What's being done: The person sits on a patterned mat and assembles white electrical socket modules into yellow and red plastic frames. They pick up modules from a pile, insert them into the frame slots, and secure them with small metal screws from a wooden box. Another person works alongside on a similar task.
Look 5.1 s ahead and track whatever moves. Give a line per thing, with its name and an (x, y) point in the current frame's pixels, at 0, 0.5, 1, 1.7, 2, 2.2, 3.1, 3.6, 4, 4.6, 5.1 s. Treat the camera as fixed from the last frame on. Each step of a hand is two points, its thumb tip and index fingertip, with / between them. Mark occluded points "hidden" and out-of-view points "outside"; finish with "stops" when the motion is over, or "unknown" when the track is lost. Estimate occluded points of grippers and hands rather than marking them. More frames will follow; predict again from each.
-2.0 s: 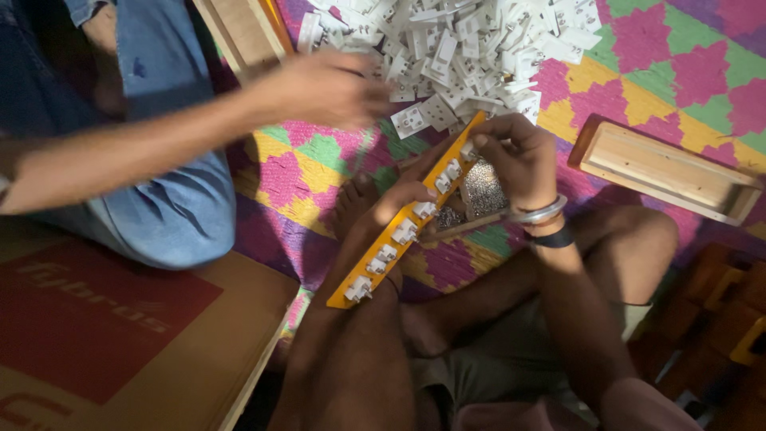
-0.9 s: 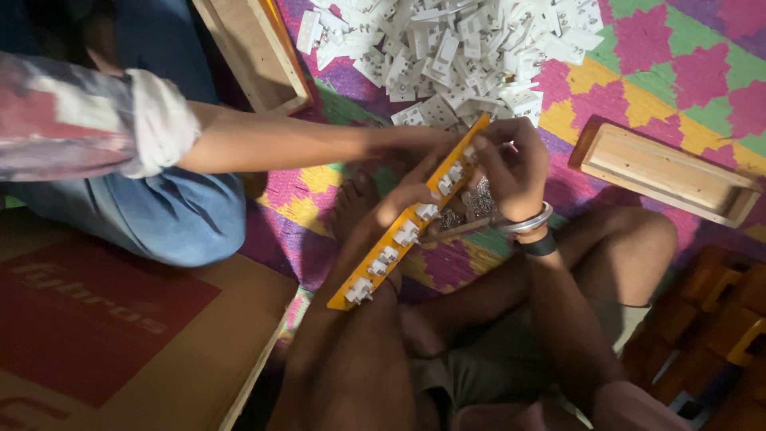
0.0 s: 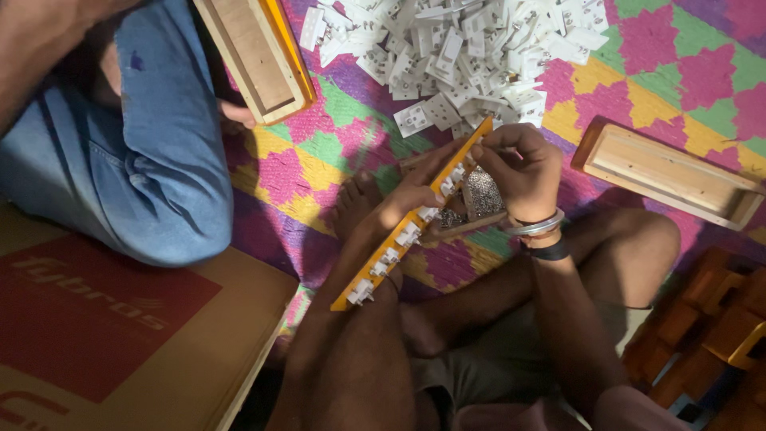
yellow frame with white sockets: (413, 214) (415, 215) (419, 214) (417, 214) (441, 201) (473, 165) (628, 173) (642, 177) (659, 152) outside outside
wooden switchboard box: (673, 176) (673, 176) (673, 176) (673, 176) (673, 176) (673, 176) (638, 182) (650, 185) (661, 154) outside (756, 67)
left hand: (434, 203)/(463, 143) (440, 206)/(468, 138) (442, 207)/(468, 142) (447, 205)/(472, 137) (477, 206)/(492, 129) (487, 214)/(496, 124) (595, 194)/(661, 152) (588, 189)/(635, 134) (417, 180)/(405, 153) (355, 177)/(332, 153) (367, 183)/(347, 156)
right hand: (477, 151)/(487, 143) (480, 151)/(487, 145) (497, 135)/(512, 136) (513, 122)/(519, 133) (506, 154)/(486, 182) (538, 159)/(516, 177) (612, 232)/(638, 226) (662, 209)/(700, 174) (668, 168)/(708, 117) (683, 150)/outside (738, 399)/outside

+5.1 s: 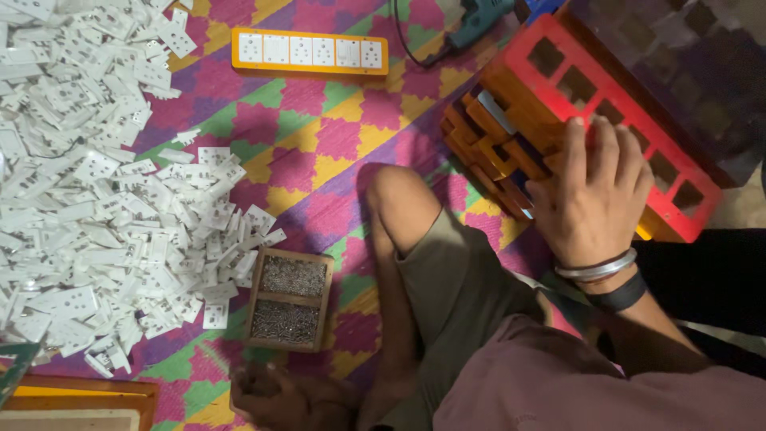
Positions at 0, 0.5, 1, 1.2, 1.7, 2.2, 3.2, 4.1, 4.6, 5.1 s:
red plastic frame: (613, 126) (595, 105) (406, 166) (240, 295) (298, 299) (286, 268) (328, 242) (250, 244) (267, 230) (238, 315)
wooden switchboard box: (594, 138) (574, 121) (398, 190) (238, 315) (296, 315) (269, 305) (238, 387) (197, 430) (219, 409) (234, 383)
left hand: (268, 358)/(232, 368) (273, 371)/(236, 382) (277, 340)/(238, 335) (283, 336)/(281, 288) (300, 301)/(300, 294) (245, 298)/(252, 274) (232, 368)/(207, 352) (216, 357)/(234, 301) (262, 371)/(223, 381) (283, 419)/outside
right hand: (533, 188)/(580, 126) (564, 164)/(619, 87) (452, 221)/(452, 129) (319, 318)/(269, 256) (310, 335)/(278, 283) (324, 267)/(285, 251) (349, 238)/(327, 232) (278, 221)/(272, 226) (292, 215)/(296, 216) (268, 297)/(259, 287)

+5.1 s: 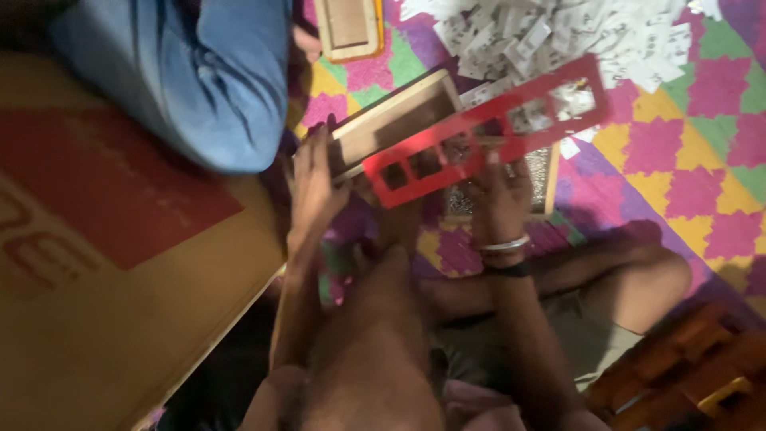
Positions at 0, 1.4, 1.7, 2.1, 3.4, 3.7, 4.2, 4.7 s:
red plastic frame: (487, 132) (476, 125) (470, 136) (402, 137) (385, 132) stops
left hand: (339, 180)/(321, 132) (336, 105)/(393, 100) (341, 139)/(361, 126) (355, 196)/(308, 142) (328, 190)/(295, 153) (333, 184)/(292, 150) (318, 179)/(303, 146) (319, 178)/(310, 143)
right hand: (496, 154)/(499, 137) (599, 137)/(581, 130) (575, 133)/(560, 134) (482, 116)/(476, 118) (450, 126)/(462, 101) (454, 120)/(468, 103) (454, 125)/(461, 100) (455, 111)/(434, 62)

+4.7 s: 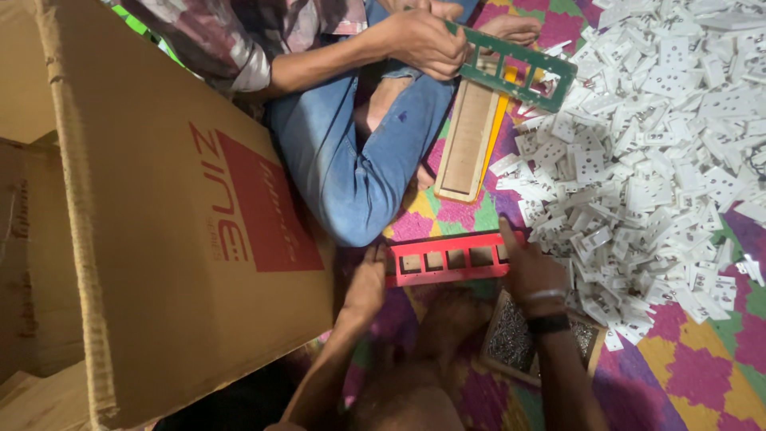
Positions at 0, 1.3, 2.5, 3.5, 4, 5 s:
red plastic frame: (450, 259) (560, 325) (649, 316) (644, 324) (628, 295) (635, 304)
white socket module: hidden hidden (623, 322) (552, 304) (533, 289) (547, 301)
left hand: (376, 275)/(382, 244) (473, 324)/(477, 255) (554, 254)/(600, 273) (557, 288)/(576, 298) (540, 272)/(570, 264) (545, 280)/(576, 281)
right hand: (513, 269)/(507, 225) (676, 357)/(643, 361) (640, 337)/(659, 318) (550, 326)/(564, 315) (492, 355)/(510, 340) (538, 322)/(539, 321)

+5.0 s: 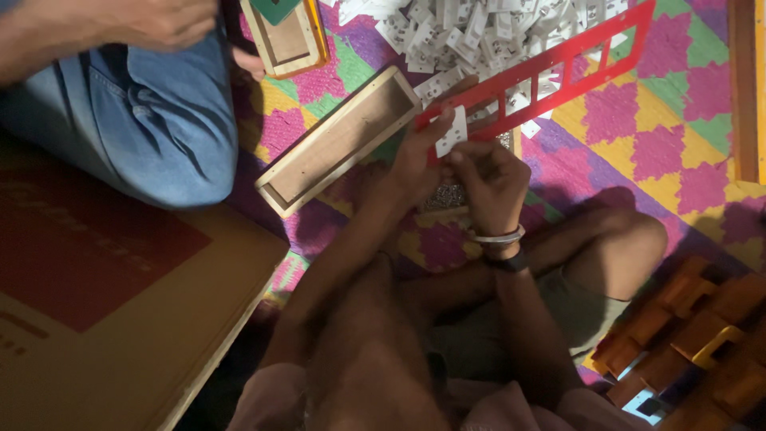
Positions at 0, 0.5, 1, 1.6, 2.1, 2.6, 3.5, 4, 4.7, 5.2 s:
red plastic frame: (535, 84) (523, 73) (528, 82) (539, 93) (540, 99) (537, 102) (533, 104) (537, 108) (544, 106) (590, 101)
white socket module: (451, 132) (436, 125) (438, 129) (448, 136) (450, 141) (452, 137) (449, 139) (451, 141) (453, 141) (483, 138)
left hand: (439, 110)/(470, 92) (422, 100)/(451, 75) (413, 98)/(458, 77) (437, 107)/(474, 91) (448, 111)/(479, 97) (439, 100)/(477, 90) (439, 115)/(474, 95) (441, 117)/(475, 101) (447, 107)/(475, 110) (473, 180)/(463, 109)
right hand: (455, 154)/(457, 152) (446, 194)/(445, 178) (454, 192)/(472, 182) (460, 129)/(459, 124) (460, 120)/(462, 119) (496, 130)/(494, 121) (483, 138)/(482, 131) (463, 135)/(466, 124) (474, 128)/(489, 136) (574, 119)/(558, 129)

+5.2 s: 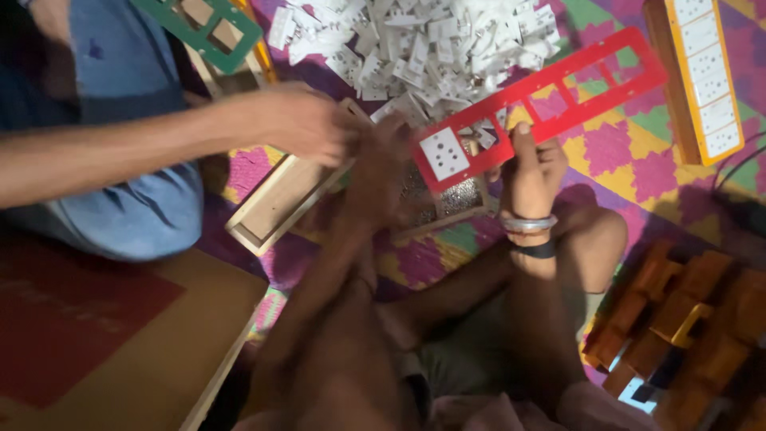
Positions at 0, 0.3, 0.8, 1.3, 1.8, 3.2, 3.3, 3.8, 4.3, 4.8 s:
red plastic frame: (536, 109) (554, 107) (469, 90) (475, 93) (476, 91) (478, 89) (477, 89) (466, 74) (478, 84) (508, 94)
white socket module: (444, 153) (457, 158) (423, 131) (423, 146) (422, 147) (424, 150) (424, 149) (417, 143) (424, 146) (439, 157)
left hand: (439, 196)/(419, 130) (432, 174)/(452, 151) (409, 143)/(409, 120) (412, 156)/(413, 140) (413, 158)/(412, 143) (417, 162)/(414, 144) (416, 162)/(414, 145) (411, 159)/(408, 138) (418, 157)/(418, 140) (428, 169)/(428, 145)
right hand: (525, 127)/(512, 138) (527, 107)/(520, 134) (480, 175)/(479, 166) (448, 201)/(452, 199) (463, 190)/(467, 184) (434, 163)/(445, 163) (433, 166)/(450, 156) (434, 196)/(439, 184) (453, 200)/(455, 195) (452, 154)/(452, 146)

